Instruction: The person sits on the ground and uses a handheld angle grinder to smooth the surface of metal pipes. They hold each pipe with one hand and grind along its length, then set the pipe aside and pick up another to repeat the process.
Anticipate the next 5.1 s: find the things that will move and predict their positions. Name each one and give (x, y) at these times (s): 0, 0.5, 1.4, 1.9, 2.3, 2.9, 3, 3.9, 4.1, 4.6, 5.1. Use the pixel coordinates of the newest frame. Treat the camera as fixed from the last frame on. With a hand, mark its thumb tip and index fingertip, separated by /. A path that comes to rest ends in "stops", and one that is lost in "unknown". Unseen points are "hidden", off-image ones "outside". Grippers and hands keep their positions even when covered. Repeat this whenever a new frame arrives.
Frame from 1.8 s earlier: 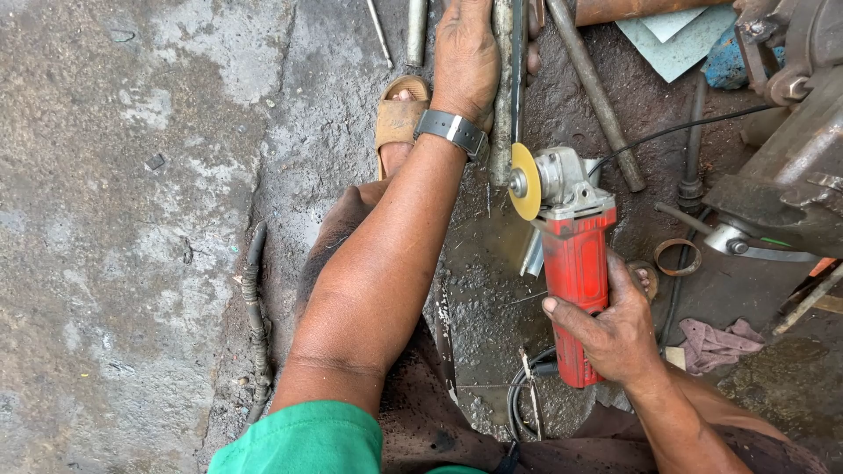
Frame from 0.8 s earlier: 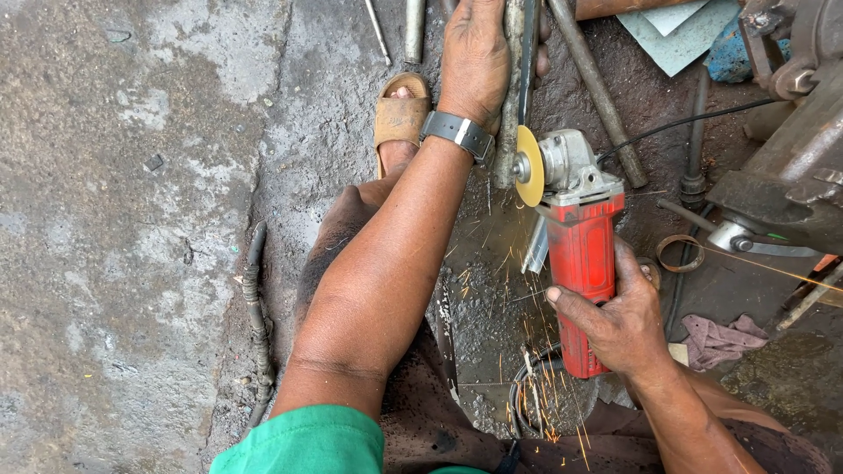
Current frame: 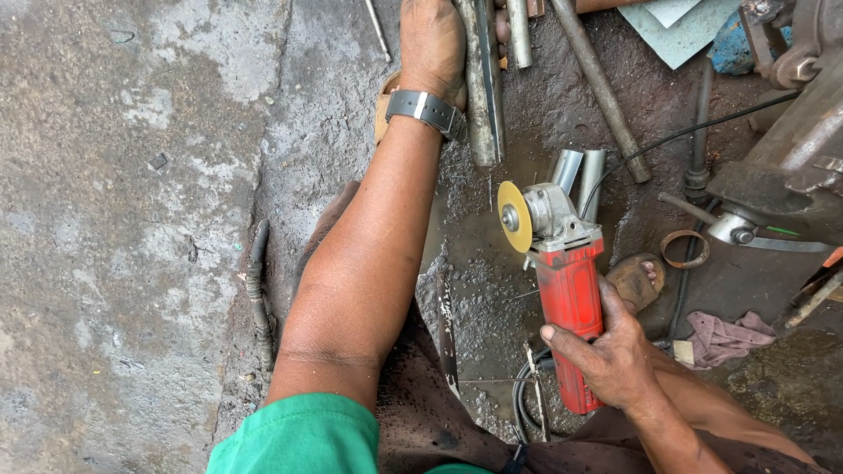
red angle grinder with yellow disc: (566, 287) (578, 266) (582, 260) (584, 256) (584, 253) (573, 300) (576, 296) (584, 274) (584, 272) (585, 263) (585, 260)
slit galvanized metal pipe: (482, 68) (512, 77) (519, 81) (521, 81) (526, 84) (484, 72) (488, 75) (518, 87) stops
left hand: outside outside/(530, 9) outside/(530, 21) outside/(536, 25) outside/(544, 29) outside/(516, 5) outside/(522, 9) outside/(534, 14) outside/(536, 15) outside/(537, 25) outside/(537, 29)
right hand: (549, 330)/(564, 283) (558, 311)/(575, 269) (557, 303)/(579, 263) (558, 302)/(580, 259) (559, 298)/(580, 254) (555, 341)/(573, 293) (557, 338)/(575, 294) (562, 318)/(583, 276) (561, 315)/(582, 278) (560, 308)/(583, 269) (558, 306)/(582, 267)

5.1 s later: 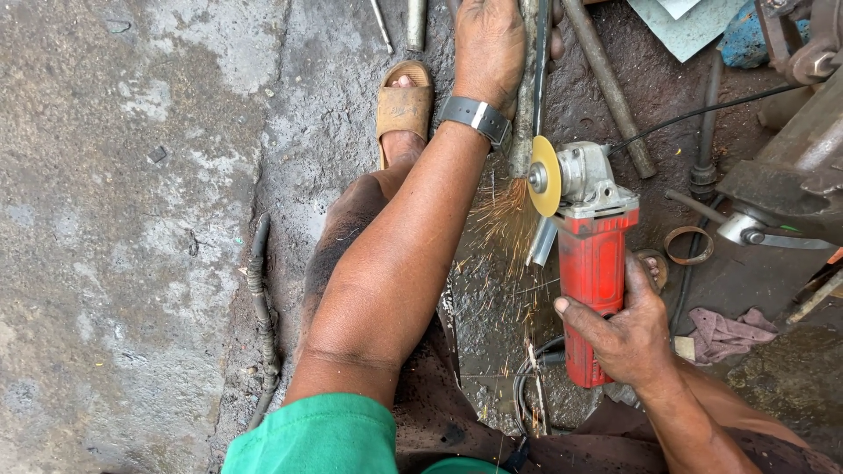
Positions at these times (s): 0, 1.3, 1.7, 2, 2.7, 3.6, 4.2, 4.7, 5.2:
red angle grinder with yellow disc: (591, 257) (590, 254) (579, 296) (647, 279) (654, 250) (614, 249) (592, 255) stops
slit galvanized metal pipe: (532, 75) (533, 78) (493, 56) (461, 23) (458, 32) (492, 35) (524, 59) (544, 64) (544, 69)
left hand: outside/(547, 18) outside/(541, 27) outside outside outside outside outside outside/(564, 10) outside/(564, 11)
right hand: (563, 303)/(588, 263) (564, 300)/(588, 256) (563, 343)/(582, 291) (617, 340)/(639, 279) (624, 298)/(640, 233) (588, 282)/(607, 235) (570, 283)/(584, 238) (570, 279)/(587, 242) (572, 280)/(593, 243)

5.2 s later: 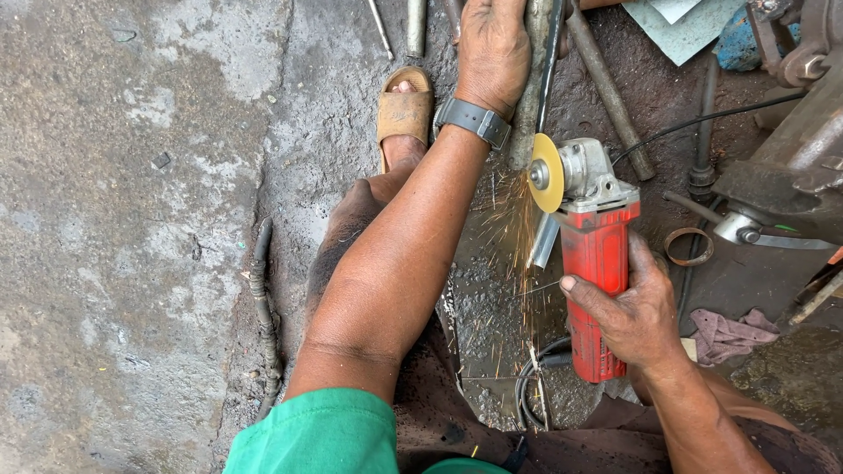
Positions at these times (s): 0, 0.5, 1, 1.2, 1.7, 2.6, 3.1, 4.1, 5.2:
red angle grinder with yellow disc: (594, 252) (601, 244) (603, 240) (605, 237) (613, 226) (622, 215) (615, 216) (593, 264) (614, 225)
slit galvanized metal pipe: (539, 72) (551, 68) (559, 61) (563, 58) (568, 58) (570, 58) (565, 56) (555, 60) (548, 29)
left hand: outside/(558, 17) outside/(563, 18) outside outside outside outside outside outside outside/(559, 13)
right hand: (569, 279)/(590, 243) (573, 274)/(596, 234) (575, 268)/(597, 229) (576, 266)/(599, 232) (582, 257)/(607, 212) (588, 245)/(617, 200) (582, 249)/(610, 208) (568, 291)/(586, 259) (588, 256)/(609, 215)

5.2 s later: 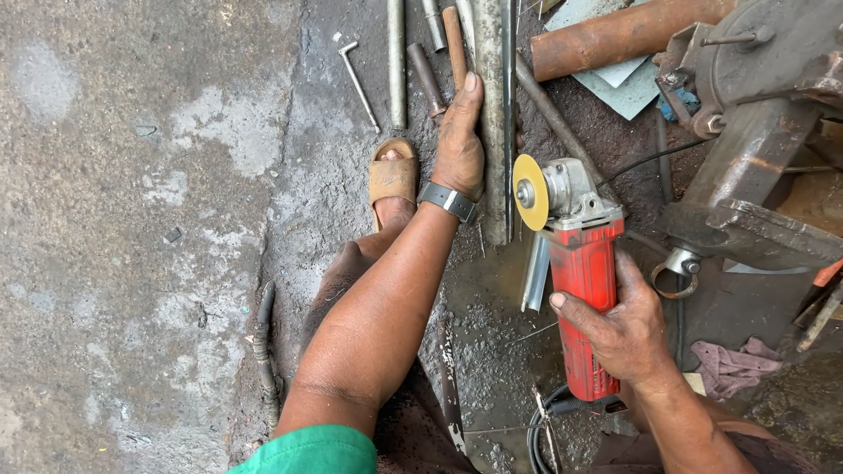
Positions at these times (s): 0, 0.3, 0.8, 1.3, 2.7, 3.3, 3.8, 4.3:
red angle grinder with yellow disc: (580, 267) (575, 266) (583, 254) (595, 244) (631, 210) (639, 200) stops
slit galvanized metal pipe: (497, 112) (504, 115) (522, 119) (539, 120) (562, 138) (563, 141) stops
left hand: (470, 79)/(504, 99) (481, 83)/(513, 105) (509, 97)/(521, 78) (524, 116)/(536, 102) (542, 145)/(551, 162) (544, 151)/(554, 166) stops
right hand: (560, 297)/(575, 258) (552, 292)/(569, 258) (556, 281)/(585, 243) (566, 269)/(594, 234) (599, 240)/(623, 189) (603, 231)/(629, 181) stops

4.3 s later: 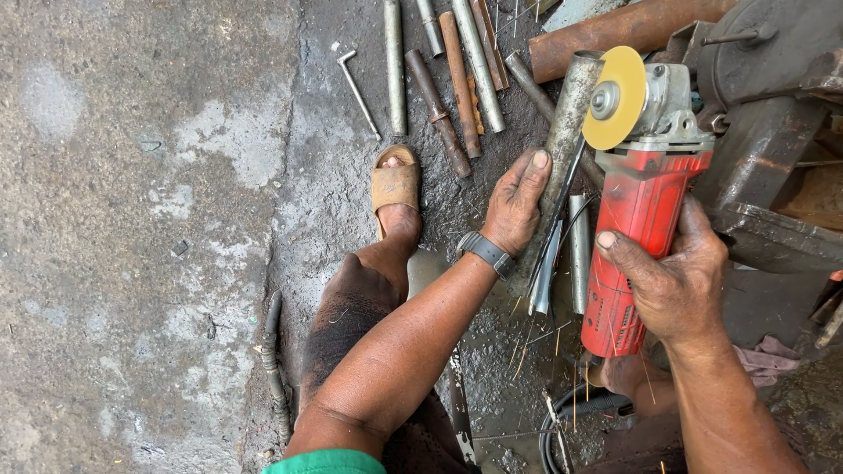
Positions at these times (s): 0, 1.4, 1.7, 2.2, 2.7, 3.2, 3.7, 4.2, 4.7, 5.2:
red angle grinder with yellow disc: (643, 201) (590, 253) (585, 267) (579, 286) (579, 300) (578, 315) (613, 338) (664, 297) (629, 286) (627, 281)
slit galvanized metal pipe: (562, 150) (524, 138) (516, 143) (513, 148) (513, 154) (510, 155) (448, 124) (442, 125) (438, 126) (444, 119)
left hand: (543, 158)/(558, 172) (503, 109)/(527, 97) (496, 103)/(512, 87) (488, 93)/(503, 75) (484, 90)/(498, 69) (481, 90)/(495, 71) (406, 74)/(447, 82) (414, 102)/(427, 104) (407, 100)/(414, 103) (416, 81)/(436, 91)
right hand: (608, 235)/(635, 184) (564, 283)/(585, 238) (561, 295)/(581, 256) (558, 314)/(576, 273) (558, 329)/(576, 295) (558, 342)/(571, 300) (595, 369)/(607, 318) (638, 331)/(660, 274) (607, 320)/(625, 269) (600, 312)/(628, 261)

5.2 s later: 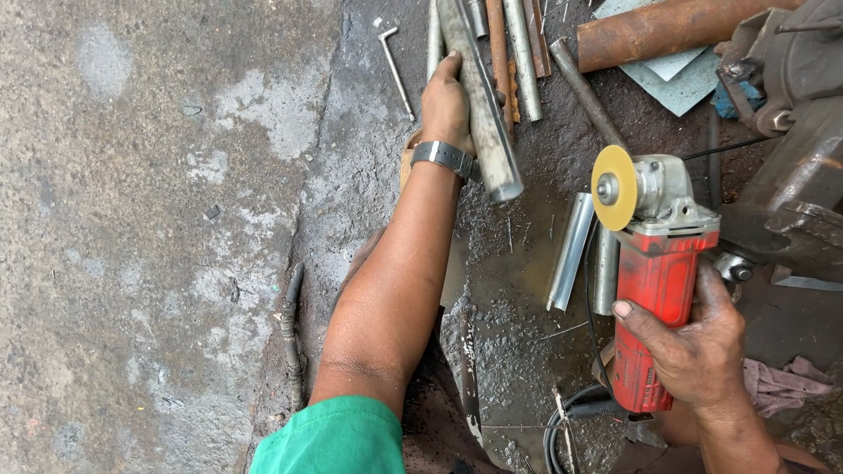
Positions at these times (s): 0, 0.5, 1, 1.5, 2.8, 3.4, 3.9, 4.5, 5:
red angle grinder with yellow disc: (656, 276) (666, 237) (670, 207) (630, 228) (653, 312) (639, 300) (635, 295) (643, 282) (646, 272)
slit galvanized metal pipe: (481, 100) (538, 113) (546, 192) (532, 166) (462, 112) (459, 110) (461, 110) (454, 41) (450, 60)
left hand: (456, 58)/(475, 71) (526, 94)/(528, 72) (539, 187)/(540, 154) (517, 155)/(523, 127) (434, 78)/(443, 79) (431, 73)/(444, 72) (428, 72)/(443, 68) (486, 67)/(463, 52) (445, 65)/(441, 25)
right hand: (625, 306)/(659, 257) (624, 270)/(711, 213) (620, 242)/(727, 180) (593, 268)/(676, 196) (630, 348)/(660, 282) (617, 333)/(642, 280) (611, 328)/(634, 276) (620, 314)/(642, 264) (625, 301)/(648, 252)

